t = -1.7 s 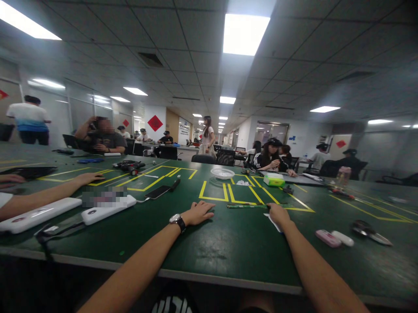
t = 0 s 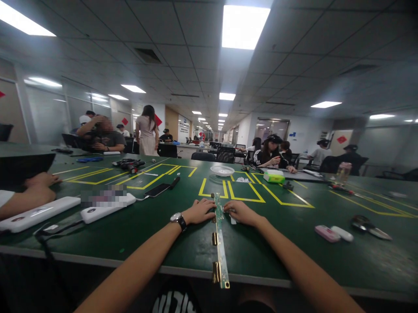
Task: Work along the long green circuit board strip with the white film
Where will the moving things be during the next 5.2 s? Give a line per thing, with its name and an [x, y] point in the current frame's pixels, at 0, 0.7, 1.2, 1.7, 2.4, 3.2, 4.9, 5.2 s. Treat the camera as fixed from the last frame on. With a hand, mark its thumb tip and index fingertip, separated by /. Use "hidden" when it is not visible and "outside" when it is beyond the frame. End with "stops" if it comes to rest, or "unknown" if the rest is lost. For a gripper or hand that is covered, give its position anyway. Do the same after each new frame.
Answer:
long green circuit board strip: [220, 237] [220, 236] [219, 236] [218, 237] [218, 237] [217, 237] [258, 201] [257, 201]
white film strip: [233, 219] [231, 218] [232, 215] [232, 215] [231, 216] [228, 215] [269, 210] [269, 210]
right hand: [231, 213]/[222, 213] [230, 212]/[222, 212] [232, 207]/[228, 207] [229, 210]/[227, 212] [229, 210]/[226, 213] [226, 213]/[226, 214] [270, 207]/[269, 205] [271, 206]/[268, 201]

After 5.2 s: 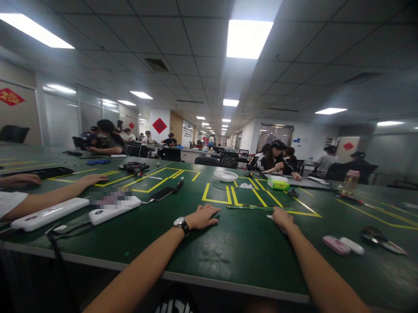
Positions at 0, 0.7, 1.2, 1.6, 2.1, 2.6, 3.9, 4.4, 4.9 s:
long green circuit board strip: [261, 208] [233, 214] [219, 241] [219, 238] [218, 238] [218, 238] [215, 238] [220, 242] [252, 209]
white film strip: [270, 217] [270, 217] [270, 217] [265, 225] [234, 225] [230, 224] [230, 222] [271, 222] [271, 222]
right hand: [276, 214]/[272, 209] [250, 213]/[244, 211] [247, 209]/[242, 207] [255, 214]/[254, 215] [233, 217]/[226, 215] [231, 219]/[224, 217] [232, 217]/[223, 218] [235, 218]/[224, 219] [271, 213]/[265, 209]

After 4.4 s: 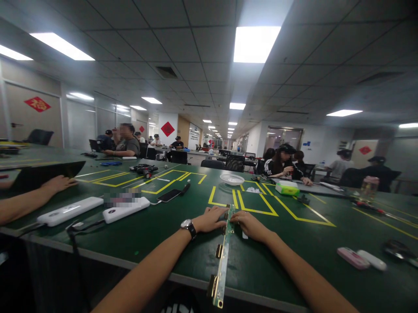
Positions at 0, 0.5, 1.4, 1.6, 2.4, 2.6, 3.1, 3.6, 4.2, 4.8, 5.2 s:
long green circuit board strip: [226, 247] [259, 215] [225, 239] [221, 244] stops
white film strip: [244, 235] [244, 235] [244, 235] [244, 235] [244, 227] [235, 227] [233, 226] [234, 225] [236, 227] [235, 223] [235, 224]
right hand: [242, 223]/[230, 223] [279, 219]/[273, 215] [237, 223]/[229, 219] [232, 224]/[224, 220] [244, 221]/[237, 220] [237, 224]/[229, 222] [234, 223]/[227, 220] [236, 222]/[225, 221] [238, 223]/[224, 219] [240, 221]/[234, 222] [237, 221]/[231, 218]

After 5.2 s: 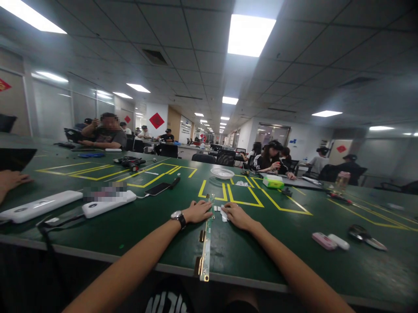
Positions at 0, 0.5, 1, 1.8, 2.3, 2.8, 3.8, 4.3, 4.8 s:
long green circuit board strip: [208, 233] [207, 234] [214, 225] [257, 206] [258, 205] [246, 213] [208, 234] stops
white film strip: [223, 215] [224, 215] [264, 216] [264, 216] [264, 216] [264, 216] [264, 216] [230, 216] [220, 218]
right hand: [226, 212]/[220, 210] [227, 212]/[221, 208] [230, 210]/[221, 209] [272, 210]/[266, 207] [269, 209]/[265, 206] unknown

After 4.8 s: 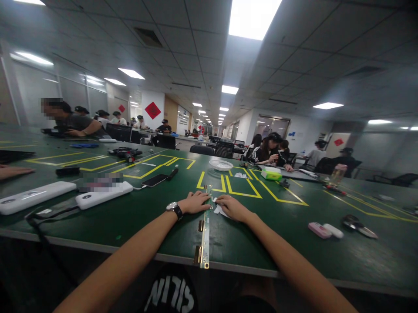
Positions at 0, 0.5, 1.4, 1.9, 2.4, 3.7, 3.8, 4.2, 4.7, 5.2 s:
long green circuit board strip: [206, 223] [201, 224] [200, 223] [200, 222] [228, 200] [254, 195] [246, 194] [226, 196] [209, 230] [210, 230]
white film strip: [219, 210] [221, 210] [222, 211] [223, 209] [269, 210] [269, 210] [269, 210] [269, 210] [269, 210] [264, 214]
right hand: [222, 206]/[213, 203] [224, 207]/[213, 204] [225, 208]/[212, 204] [225, 201]/[215, 197] [245, 195]/[243, 199] [264, 199]/[258, 197] [260, 199]/[254, 198] [241, 201]/[232, 199] [222, 210]/[209, 209] [254, 203]/[255, 201]

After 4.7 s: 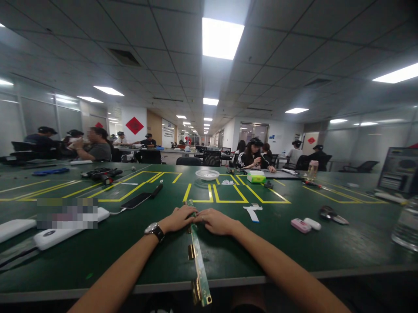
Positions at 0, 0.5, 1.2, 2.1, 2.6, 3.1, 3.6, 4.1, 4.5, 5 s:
long green circuit board strip: [196, 245] [198, 245] [193, 249] [194, 248] [193, 249] [190, 249] [191, 250] [217, 209] [231, 204] [220, 207]
white film strip: [252, 212] [249, 218] [200, 221] [201, 224] [201, 224] [202, 225] [243, 215] stops
left hand: [195, 218]/[198, 212] [194, 219]/[194, 210] [195, 219]/[197, 211] [195, 219]/[196, 211] [195, 219]/[197, 212] [194, 220]/[199, 212] [198, 223]/[201, 209] [196, 215]/[198, 202] stops
right hand: [208, 222]/[194, 223] [240, 208]/[241, 206] [206, 220]/[200, 216] [205, 220]/[198, 219] [205, 220]/[197, 219] [206, 220]/[196, 220] [207, 219]/[198, 219] [235, 206]/[230, 205] [247, 206]/[242, 201] [236, 205]/[232, 206]

